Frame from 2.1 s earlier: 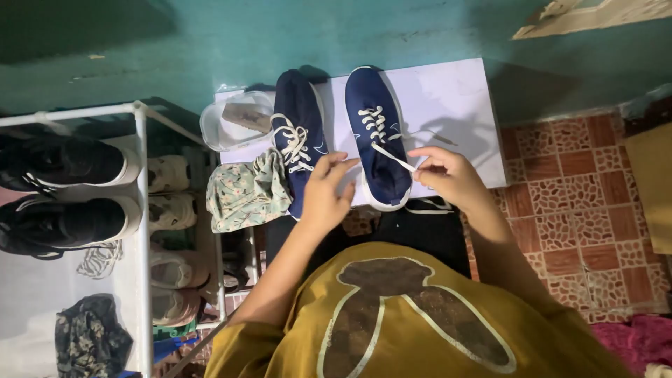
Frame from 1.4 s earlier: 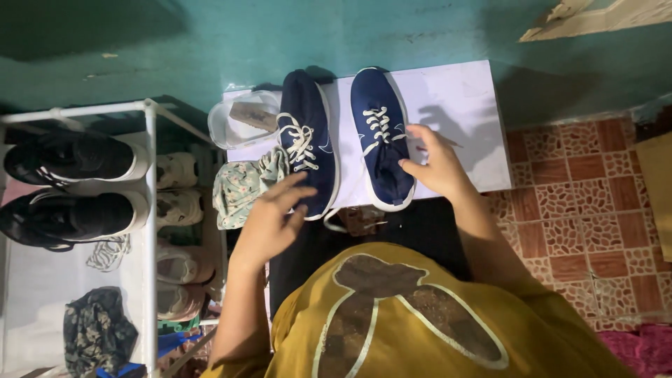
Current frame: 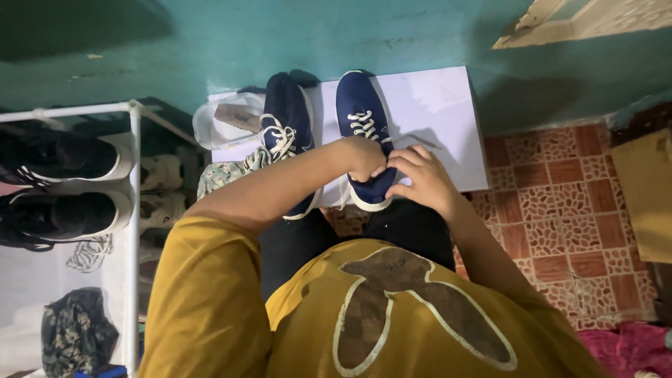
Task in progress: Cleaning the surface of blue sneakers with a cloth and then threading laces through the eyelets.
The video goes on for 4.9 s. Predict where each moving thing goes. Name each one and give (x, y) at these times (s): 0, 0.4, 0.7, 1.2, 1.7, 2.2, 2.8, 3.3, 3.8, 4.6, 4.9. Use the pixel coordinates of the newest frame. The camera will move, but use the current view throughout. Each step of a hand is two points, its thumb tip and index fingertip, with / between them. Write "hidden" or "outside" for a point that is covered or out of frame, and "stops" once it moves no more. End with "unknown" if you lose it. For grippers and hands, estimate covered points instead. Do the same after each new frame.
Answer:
navy blue sneaker with white laces: (364, 140) (365, 140) (370, 141) (375, 141) (377, 143) (377, 144) (376, 146) (375, 149) (376, 142) stops
left hand: (362, 174)/(368, 178) (371, 174)/(365, 165) (362, 178)/(357, 176) (360, 185)/(363, 165) (366, 178)/(370, 170) (374, 172)/(375, 163) (376, 144)/(373, 130) (378, 144)/(376, 132) (358, 175)/(382, 175) (357, 157)/(364, 136) (370, 152)/(372, 146)
right hand: (384, 194)/(386, 165) (392, 196)/(393, 171) (382, 196)/(384, 174) (382, 171)/(383, 163) (379, 174)/(379, 168) (378, 175)/(383, 168) (367, 183)/(375, 156) (370, 165)/(374, 157) (389, 176)/(386, 172) (386, 176)/(383, 158) (363, 174)/(369, 154)

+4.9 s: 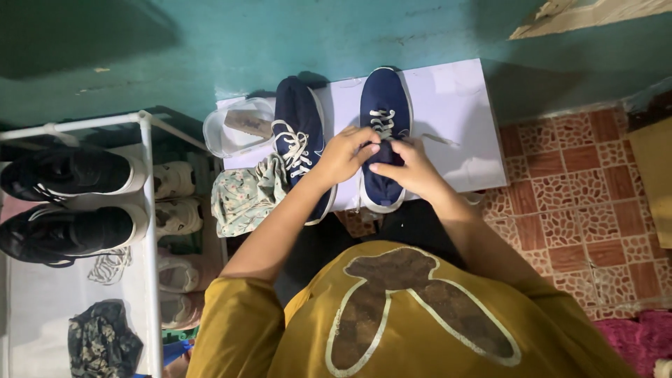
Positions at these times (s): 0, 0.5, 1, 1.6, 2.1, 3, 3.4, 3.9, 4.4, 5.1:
left hand: (376, 148)/(379, 142) (377, 144)/(376, 123) (354, 170)/(383, 168) (378, 170)/(378, 169) (380, 162)/(379, 149) (362, 175)/(373, 174) (354, 184)/(369, 167) (351, 178)/(371, 158) (358, 182)/(380, 167) (371, 168)/(377, 171)
right hand: (371, 171)/(376, 150) (383, 152)/(386, 141) (390, 151)/(380, 150) (391, 166)/(392, 164) (395, 170)/(396, 172) (392, 179)/(390, 178) (394, 205)/(392, 168) (398, 195)/(399, 166) (394, 173)/(389, 168) (394, 165)/(392, 160)

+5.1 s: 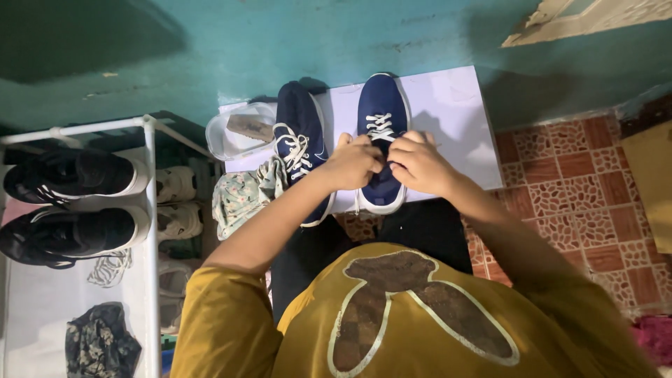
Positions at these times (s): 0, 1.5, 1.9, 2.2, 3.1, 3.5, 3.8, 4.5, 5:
left hand: (370, 171)/(375, 174) (377, 174)/(373, 175) (378, 175)/(378, 178) (375, 182)/(383, 176) (372, 182)/(359, 180) (376, 180)/(367, 177) (378, 180)/(369, 175) (374, 124)/(369, 130) (301, 147)/(294, 133)
right hand: (392, 168)/(390, 163) (401, 194)/(394, 178) (405, 194)/(395, 177) (405, 198)/(391, 183) (380, 169)/(393, 162) (386, 157)/(385, 155) (383, 151)/(386, 145) (383, 125)/(387, 118) (442, 119)/(440, 118)

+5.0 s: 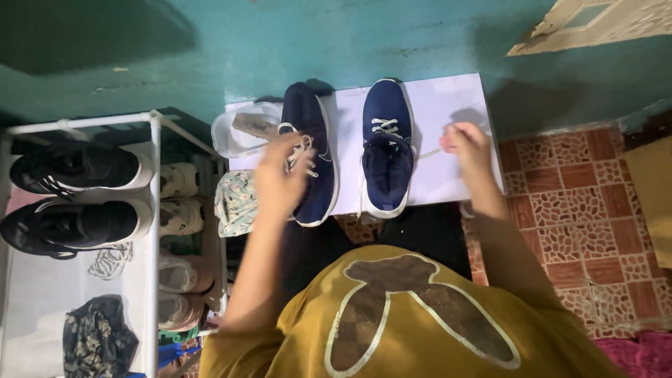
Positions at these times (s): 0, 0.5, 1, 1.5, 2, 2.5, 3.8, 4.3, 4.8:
light green floral cloth: (237, 203) (237, 203) (263, 194) (240, 230) (467, 167) (499, 155) (494, 147) (420, 147) (427, 169)
left hand: (311, 152)/(304, 137) (241, 207)/(240, 202) (247, 187)/(231, 167) (210, 233)/(213, 211) (421, 261)/(435, 248) (359, 185)/(357, 172) (388, 131)/(382, 118) (318, 140)/(339, 137) (380, 164)/(368, 138)
right hand: (451, 127)/(449, 126) (477, 136)/(481, 123) (478, 142)/(480, 131) (477, 153)/(472, 143) (475, 157)/(480, 135) (528, 149)/(547, 119) (530, 149)/(547, 147) (403, 205)/(399, 196) (452, 160)/(453, 142)

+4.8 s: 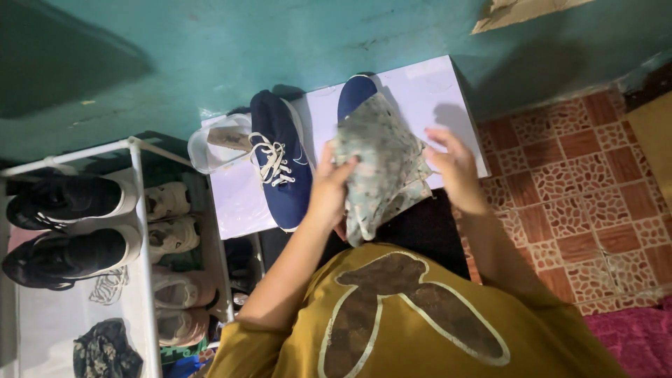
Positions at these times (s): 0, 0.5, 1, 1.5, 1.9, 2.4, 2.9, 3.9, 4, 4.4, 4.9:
navy blue sneaker with white laces: (357, 94) (357, 94) (357, 94) (362, 147) stops
light green floral cloth: (380, 166) (460, 155) (495, 127) (456, 110) (368, 140) (426, 96) (382, 147) (394, 153) (415, 144) (403, 125) (383, 143)
left hand: (355, 160)/(342, 136) (413, 143)/(399, 94) (428, 197)/(462, 157) (359, 150)/(354, 133) (350, 140)/(344, 153) (357, 128)/(354, 132) (364, 165)/(336, 135) (344, 164)/(355, 166) (344, 164)/(364, 162) (358, 165)/(360, 141) (342, 161)/(362, 144)
right hand: (427, 148)/(428, 129) (495, 137)/(486, 130) (563, 149)/(518, 101) (439, 127)/(447, 113) (353, 150)/(357, 130) (431, 104)/(434, 90) (401, 153)/(394, 150) (412, 151)/(401, 143) (432, 140)/(426, 128) (396, 155)/(384, 134) (363, 175)/(367, 169)

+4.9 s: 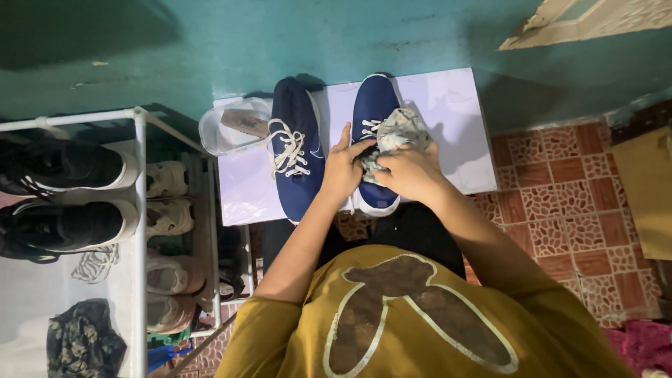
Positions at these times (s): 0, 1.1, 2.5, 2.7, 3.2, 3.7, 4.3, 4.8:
navy blue sneaker with white laces: (376, 144) (381, 143) (383, 146) (380, 144) (378, 143) (381, 145) (380, 153) (388, 156)
light green floral cloth: (398, 142) (398, 137) (465, 125) stops
left hand: (355, 156)/(377, 141) (360, 154)/(382, 135) (383, 162)/(384, 161) (377, 167)/(371, 158) (372, 159)/(372, 161) (366, 198)/(358, 192) (372, 184)/(372, 180) (370, 214)/(366, 206)
right hand: (375, 172)/(378, 167) (401, 137)/(404, 145) (403, 177)/(387, 163) (401, 173)/(387, 160) (402, 172)/(401, 170) (404, 178)/(400, 177) (405, 196)/(390, 182) (377, 192)/(390, 197)

